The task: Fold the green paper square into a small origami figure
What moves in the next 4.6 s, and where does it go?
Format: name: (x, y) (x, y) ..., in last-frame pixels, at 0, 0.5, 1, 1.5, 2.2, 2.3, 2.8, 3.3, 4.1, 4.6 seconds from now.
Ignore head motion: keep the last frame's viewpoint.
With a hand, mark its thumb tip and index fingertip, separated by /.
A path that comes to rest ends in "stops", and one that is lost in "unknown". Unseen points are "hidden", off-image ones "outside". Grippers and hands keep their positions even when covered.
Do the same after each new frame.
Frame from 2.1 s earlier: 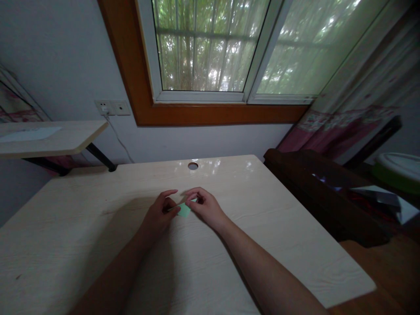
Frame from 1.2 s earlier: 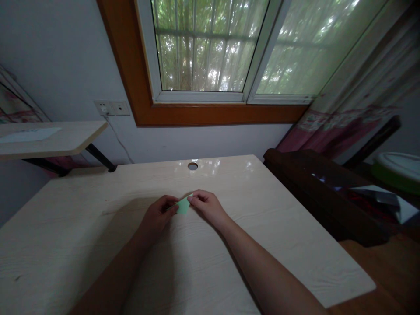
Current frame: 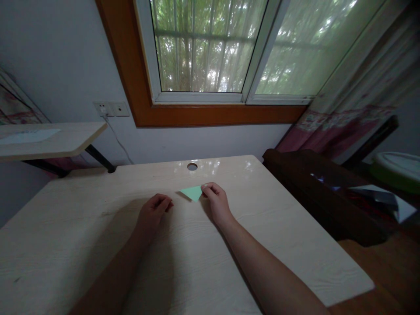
green origami paper: (192, 192) (183, 208) (184, 205) (179, 198) (179, 200) (179, 200) (181, 202) (178, 198) (176, 204) (182, 194)
left hand: (170, 200)/(170, 204) (176, 209)/(180, 202) (176, 208)/(181, 205) (175, 203)/(174, 201) (178, 207)/(174, 194) (178, 207)/(174, 193) (180, 210)/(176, 193) (176, 204)/(172, 190) (179, 210)/(176, 193) (174, 203)/(170, 190)
right hand: (203, 187)/(203, 192) (190, 198)/(191, 201) (190, 197)/(191, 202) (192, 195)/(193, 195) (187, 202)/(188, 206) (187, 203)/(187, 206) (184, 210)/(184, 211) (192, 196)/(193, 198) (185, 206)/(185, 210) (192, 197)/(194, 202)

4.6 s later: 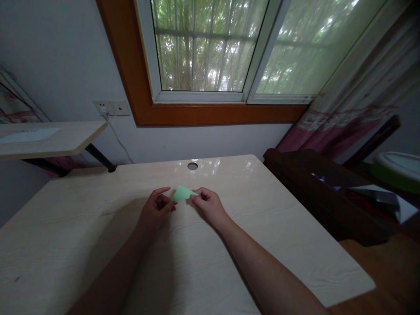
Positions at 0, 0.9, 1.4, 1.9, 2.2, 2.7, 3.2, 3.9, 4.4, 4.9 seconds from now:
left hand: (174, 202)/(170, 189) (177, 204)/(177, 210) (177, 205)/(176, 210) (177, 204)/(175, 209) (177, 205)/(175, 209) (176, 204)/(175, 208) (170, 198)/(171, 203) stops
right hand: (192, 197)/(194, 201) (190, 198)/(191, 202) (194, 194)/(193, 198) (196, 194)/(194, 198) (197, 192)/(195, 197) (200, 189)/(198, 194) (200, 189)/(198, 194) (195, 194)/(193, 199) (194, 195)/(191, 200) (197, 193)/(195, 196)

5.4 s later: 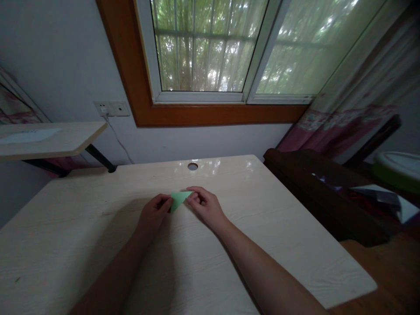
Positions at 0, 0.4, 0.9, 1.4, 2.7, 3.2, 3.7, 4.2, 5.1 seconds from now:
green origami paper: (178, 199) (179, 201) (180, 202) (181, 202) (180, 202) (180, 204) (178, 205) (178, 209) (178, 209)
left hand: (172, 200)/(173, 203) (173, 202)/(175, 204) (173, 201)/(177, 203) (173, 202)/(177, 204) (173, 201)/(176, 208) (175, 204)/(177, 202) (176, 209)/(177, 208) (177, 210)/(177, 210) (177, 206)/(175, 209)
right hand: (189, 200)/(187, 191) (187, 203)/(184, 196) (188, 202)/(184, 194) (189, 202)/(185, 193) (188, 203)/(184, 194) (187, 203)/(183, 195) (186, 206)/(181, 194) (185, 212)/(181, 203) (185, 214)/(178, 203)

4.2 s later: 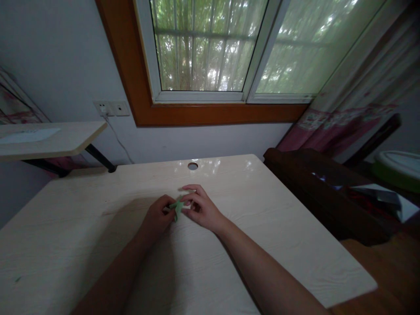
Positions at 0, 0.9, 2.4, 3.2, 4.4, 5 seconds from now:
green origami paper: (178, 208) (178, 209) (178, 200) (181, 198) (180, 203) (180, 205)
left hand: (177, 209)/(177, 209) (177, 206)/(175, 209) (173, 201)/(173, 194) (176, 206)/(175, 204) (178, 208)/(171, 206) (178, 207)/(174, 202)
right hand: (185, 211)/(181, 203) (185, 213)/(178, 203) (185, 206)/(183, 204) (184, 207)/(182, 200) (183, 210)/(186, 211) (184, 208)/(186, 204)

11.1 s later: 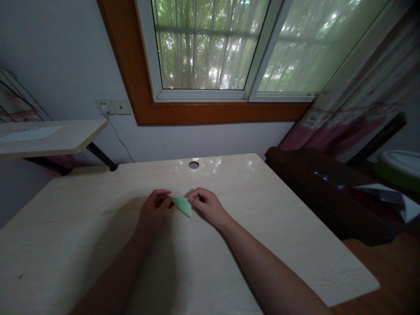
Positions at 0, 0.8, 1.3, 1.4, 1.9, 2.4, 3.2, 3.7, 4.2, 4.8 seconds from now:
left hand: (171, 198)/(169, 194) (180, 205)/(178, 204) (179, 203)/(178, 208) (179, 203)/(178, 208) (183, 209)/(181, 213) (182, 207)/(181, 212) (183, 208)/(181, 214) (181, 207)/(181, 212) (181, 207)/(181, 212) (178, 203)/(177, 208)
right hand: (190, 199)/(190, 202) (189, 201)/(190, 203) (191, 198)/(191, 201) (191, 197)/(191, 200) (188, 201)/(188, 204) (186, 204)/(187, 206) (188, 201)/(188, 206) (186, 205)/(187, 207) (185, 211)/(186, 212) (186, 206)/(188, 208)

